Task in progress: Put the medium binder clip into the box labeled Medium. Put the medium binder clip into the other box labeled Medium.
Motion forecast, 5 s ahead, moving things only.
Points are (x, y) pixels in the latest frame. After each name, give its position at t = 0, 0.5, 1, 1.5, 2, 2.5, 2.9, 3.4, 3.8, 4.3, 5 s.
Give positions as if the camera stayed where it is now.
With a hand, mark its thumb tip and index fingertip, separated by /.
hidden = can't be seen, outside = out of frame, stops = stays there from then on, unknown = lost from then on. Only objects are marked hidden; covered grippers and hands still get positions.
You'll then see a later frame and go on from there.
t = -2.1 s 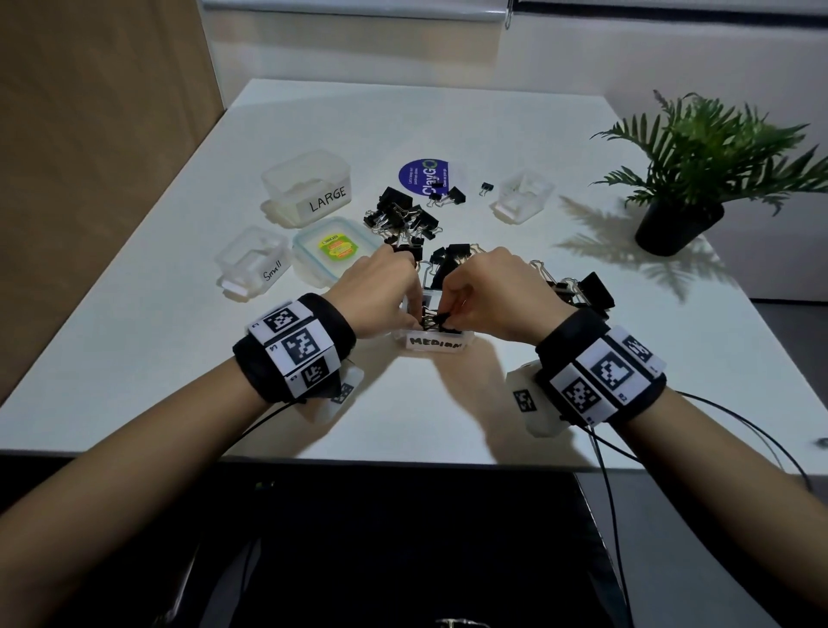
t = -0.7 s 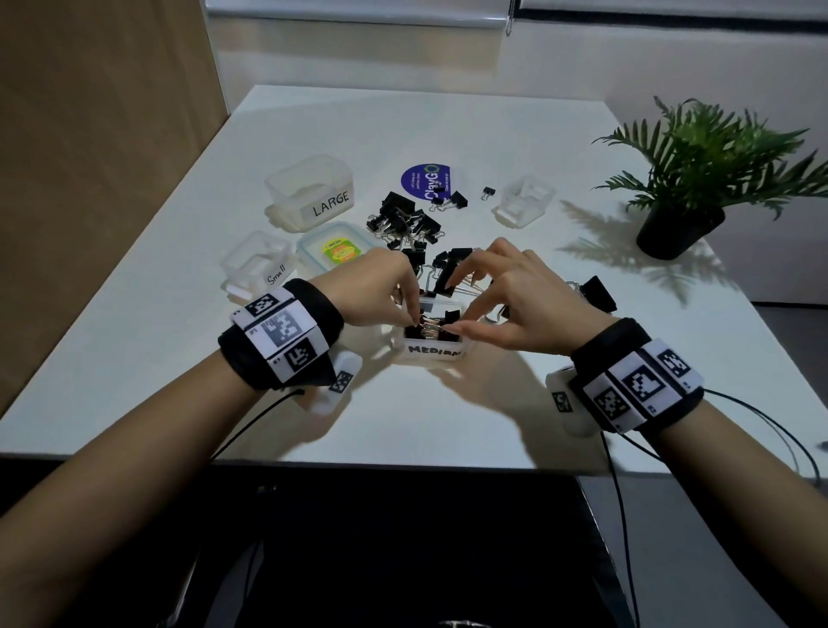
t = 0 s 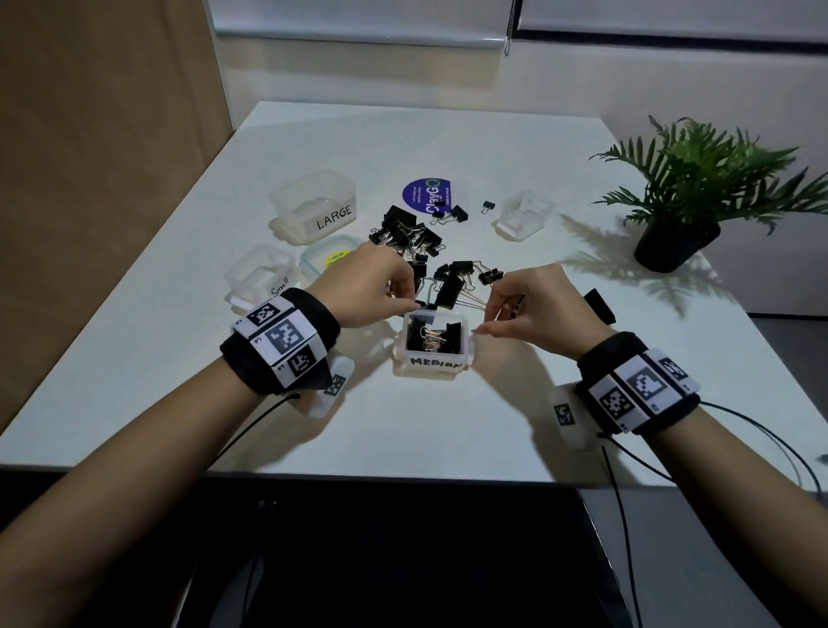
clear box labeled MEDIUM in bold capitals: (433, 344) (437, 340) (507, 256) (542, 251) (544, 250) (552, 245) stops
clear box labeled Medium in thin lettering: (523, 215) (523, 215) (523, 215) (523, 215) (523, 215) (523, 215) (504, 206) (457, 259) (455, 303) (444, 341) (435, 358)
medium black binder clip: (418, 337) (419, 335) (488, 252) (524, 242) (524, 242) hidden hidden hidden hidden (528, 240) (528, 240)
medium black binder clip: (452, 337) (454, 336) (518, 255) (549, 245) (550, 244) hidden hidden hidden hidden (557, 245) (557, 245)
left hand: (416, 305)/(406, 306) (422, 370)/(413, 326) (441, 321)/(424, 266) (429, 322)/(422, 294) (428, 320)/(424, 294) (427, 259)/(425, 244) (426, 242)/(430, 234) (411, 208)/(411, 242) (443, 281)/(426, 287) (409, 330)/(401, 326) (427, 346)/(400, 339)
right hand: (474, 332)/(491, 323) (452, 375)/(450, 308) (510, 281)/(511, 227) (544, 263)/(547, 224) (545, 264)/(547, 223) (492, 243)/(509, 211) (487, 221)/(517, 241) (491, 270)/(484, 264) (492, 298)/(485, 295) (467, 331)/(456, 280) (455, 389)/(466, 329)

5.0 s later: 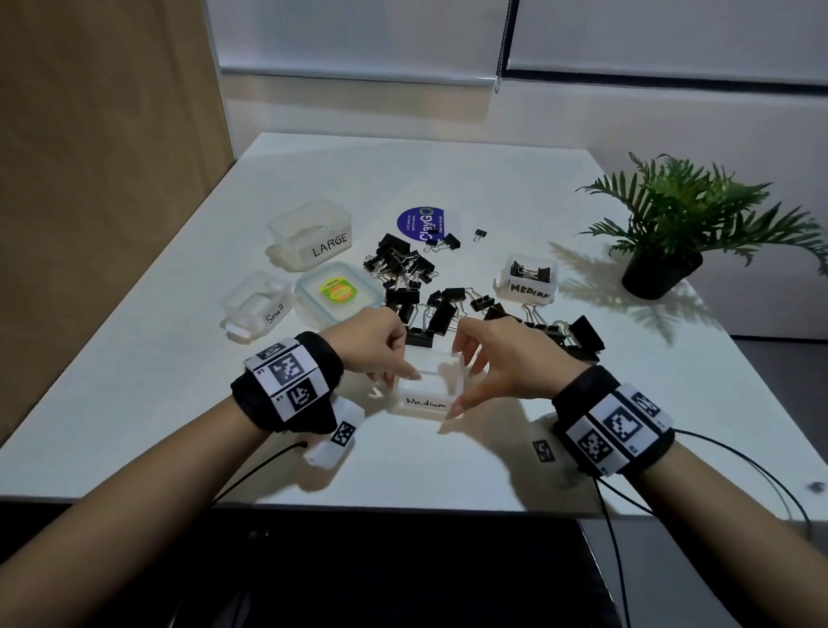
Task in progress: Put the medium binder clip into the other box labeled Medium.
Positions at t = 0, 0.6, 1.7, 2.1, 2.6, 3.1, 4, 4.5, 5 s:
medium black binder clip: hidden hidden hidden hidden hidden (421, 297) (415, 304) (417, 350) (411, 365)
medium black binder clip: hidden hidden hidden hidden hidden (487, 289) (506, 304) (459, 361) (445, 370)
left hand: (419, 373)/(392, 367) (464, 274)/(456, 273) (422, 285)/(413, 274) (407, 318)/(399, 316) (402, 322)/(431, 303) (414, 310)/(433, 299) (406, 314)/(430, 300) (422, 370)/(416, 343) (422, 381)/(408, 357)
right hand: (446, 417)/(456, 356) (494, 300)/(495, 295) (478, 307)/(492, 299) (471, 312)/(486, 303) (476, 311)/(491, 303) (480, 305)/(488, 289) (497, 323)/(497, 294) (459, 380)/(445, 349) (450, 385)/(443, 362)

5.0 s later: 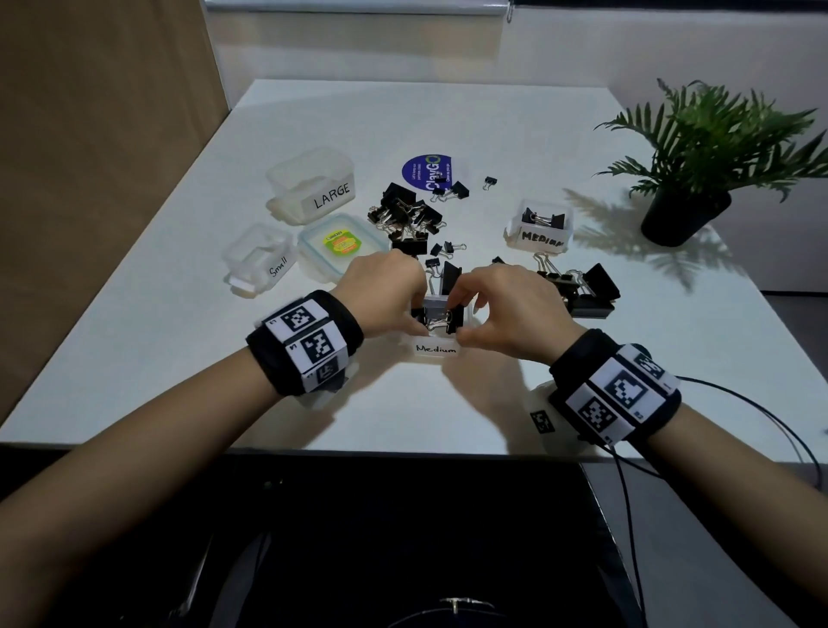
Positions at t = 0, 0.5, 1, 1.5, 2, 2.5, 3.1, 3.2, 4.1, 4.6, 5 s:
medium black binder clip: hidden hidden hidden hidden hidden hidden (403, 208) (404, 211) (413, 251) (413, 255) (402, 287)
medium black binder clip: hidden hidden hidden hidden hidden (432, 212) (459, 236) (465, 235) (483, 255) (480, 259) (478, 260)
left hand: (431, 330)/(416, 306) (417, 318)/(419, 301) (415, 321)/(420, 310) (431, 300)/(421, 292) (389, 216)/(393, 218) (402, 227)/(408, 206) (393, 212)/(402, 209) (398, 217)/(402, 213) (405, 265)/(411, 254) (415, 273)/(422, 245) (413, 276)/(405, 275)
right hand: (459, 333)/(452, 310) (455, 326)/(460, 308) (466, 317)/(463, 298) (448, 305)/(473, 285) (466, 228)/(464, 228) (454, 212)/(427, 203) (459, 245)/(458, 222) (463, 245)/(463, 226) (495, 262)/(475, 246) (486, 270)/(487, 249) (484, 269)/(476, 254)

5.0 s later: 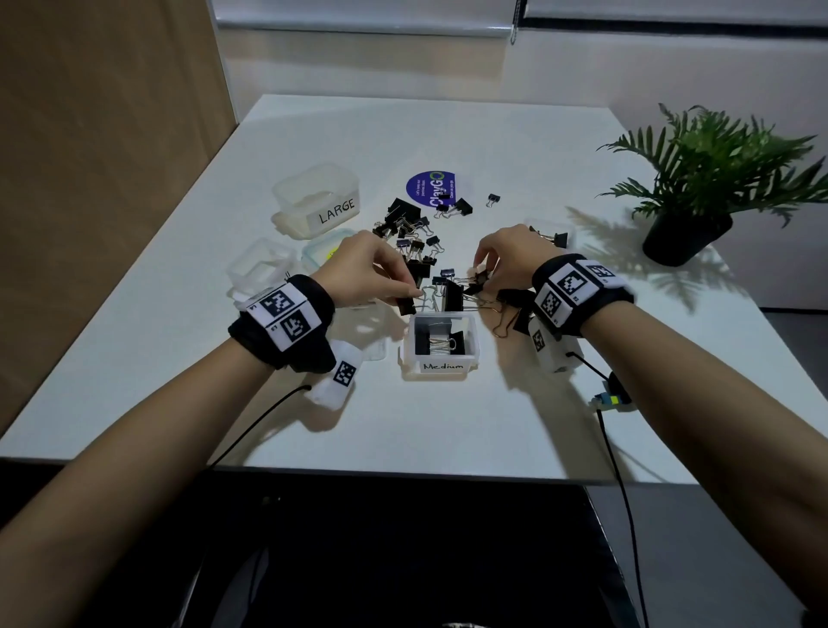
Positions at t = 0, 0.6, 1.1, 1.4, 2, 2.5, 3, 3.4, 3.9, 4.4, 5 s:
medium black binder clip: (406, 304) (382, 301) (377, 305) (373, 313) (387, 283) (430, 322) (426, 329) stops
medium black binder clip: (481, 277) (481, 277) (496, 279) (492, 270) (471, 312) (466, 322) (459, 328) (458, 330) (463, 331) stops
left hand: (417, 294)/(409, 292) (394, 317)/(384, 292) (382, 316)/(373, 300) (377, 329)/(367, 308) (385, 302)/(394, 279) (432, 343)/(444, 320) (424, 335)/(435, 319) (423, 320)/(435, 324) (426, 325)/(430, 329) (427, 334)/(436, 331) (443, 336)/(445, 322)
right hand: (487, 287)/(480, 271) (483, 287)/(479, 273) (504, 286)/(497, 274) (495, 282)/(491, 262) (466, 334)/(471, 303) (463, 344)/(463, 310) (458, 342)/(458, 320) (469, 329)/(457, 309) (467, 332)/(467, 313) (470, 333)/(469, 312) (453, 334)/(471, 303)

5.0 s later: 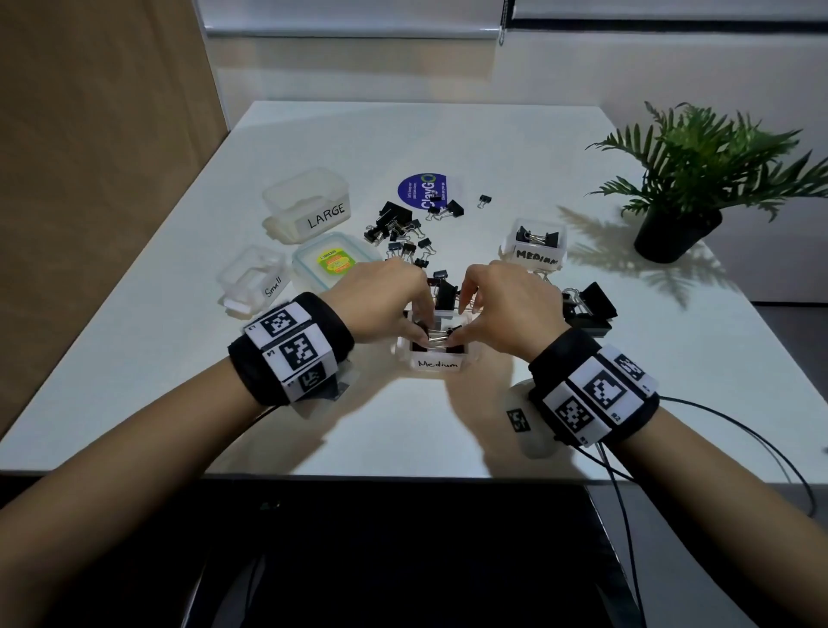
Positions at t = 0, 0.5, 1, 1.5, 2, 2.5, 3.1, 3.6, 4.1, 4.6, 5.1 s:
medium black binder clip: hidden hidden hidden hidden hidden (408, 223) (385, 286) (375, 318) (371, 313) (411, 298) (422, 326)
medium black binder clip: (455, 208) (455, 208) (455, 206) (452, 210) (457, 240) (468, 243) (476, 274) (483, 287) (468, 316) (467, 321) (469, 323)
left hand: (433, 339)/(435, 326) (416, 221)/(419, 220) (378, 213)/(390, 217) (396, 197)/(399, 202) (412, 235)/(392, 226) (404, 227)/(411, 226) (392, 276)/(394, 274) (373, 327)/(382, 301) (373, 329)/(373, 308) (411, 313)/(412, 293) (423, 333)/(436, 329)
right hand: (444, 338)/(461, 306) (474, 234)/(474, 226) (462, 213)/(458, 204) (456, 218)/(455, 211) (458, 244)/(465, 229) (467, 250)/(477, 244) (468, 287)/(470, 274) (470, 312)/(472, 285) (462, 337)/(461, 311) (460, 340)/(465, 314) (461, 337)/(469, 311)

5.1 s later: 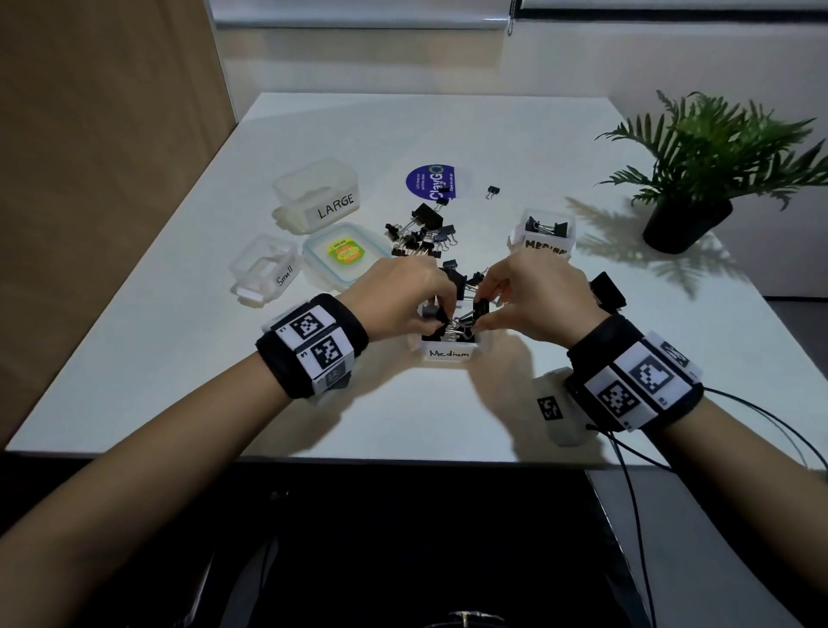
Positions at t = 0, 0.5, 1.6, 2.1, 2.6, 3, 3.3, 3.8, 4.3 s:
medium black binder clip: (480, 309) (477, 311) (462, 313) (458, 312) (456, 316) (461, 313) (462, 307) (455, 325) (458, 327)
left hand: (434, 320)/(447, 315) (436, 331)/(451, 313) (430, 327)/(432, 291) (428, 330)/(426, 304) (433, 329)/(423, 306) (428, 330)/(420, 304) (434, 330)/(426, 301) (431, 335)/(432, 270) (433, 338)/(439, 275)
right hand: (472, 324)/(479, 298) (469, 323)/(477, 300) (455, 318)/(455, 298) (451, 322)/(455, 301) (450, 319)/(452, 304) (453, 320)/(451, 307) (452, 326)/(446, 302) (447, 330)/(445, 315) (448, 333)/(460, 315)

